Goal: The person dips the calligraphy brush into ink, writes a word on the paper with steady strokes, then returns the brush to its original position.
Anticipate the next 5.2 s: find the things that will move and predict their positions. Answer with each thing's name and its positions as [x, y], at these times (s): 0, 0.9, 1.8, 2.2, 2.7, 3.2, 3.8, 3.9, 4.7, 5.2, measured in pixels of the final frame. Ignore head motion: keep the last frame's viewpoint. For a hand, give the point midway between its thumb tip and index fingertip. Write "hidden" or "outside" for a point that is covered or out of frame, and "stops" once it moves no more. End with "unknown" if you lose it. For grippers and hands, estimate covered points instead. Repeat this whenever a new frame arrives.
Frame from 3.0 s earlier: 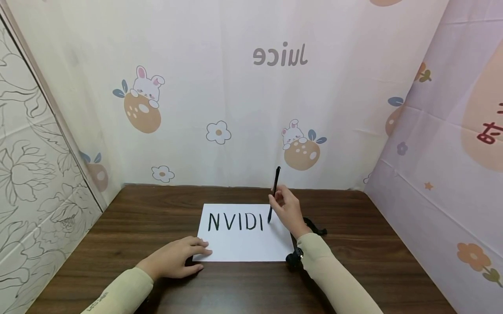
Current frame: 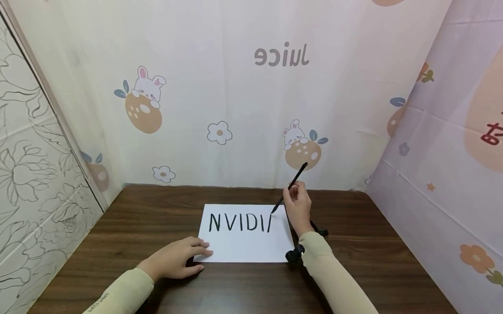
black calligraphy brush: [289, 188] [289, 190] [289, 193] [289, 195] [289, 196] [288, 198] [288, 196] stops

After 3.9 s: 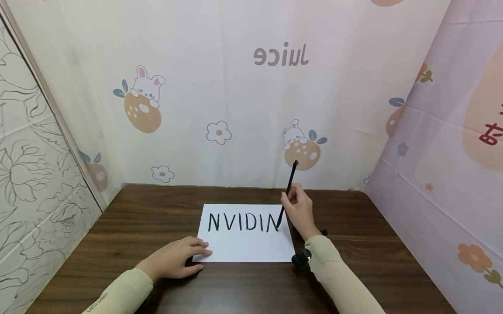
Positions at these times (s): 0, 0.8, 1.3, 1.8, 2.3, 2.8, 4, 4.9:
black calligraphy brush: [287, 195] [285, 192] [284, 194] [284, 195] [286, 194] [287, 194] [292, 188] [310, 185]
right hand: [293, 194] [290, 193] [289, 194] [289, 194] [291, 195] [293, 194] [297, 187] [317, 180]

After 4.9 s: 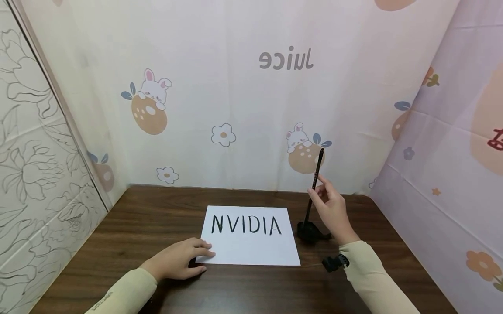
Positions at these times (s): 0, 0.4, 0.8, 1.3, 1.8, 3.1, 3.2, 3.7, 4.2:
black calligraphy brush: [314, 188] [322, 189] [330, 196] [330, 206] [326, 213] [324, 230] stops
right hand: [321, 183] [329, 183] [338, 187] [338, 193] [333, 199] [329, 216] stops

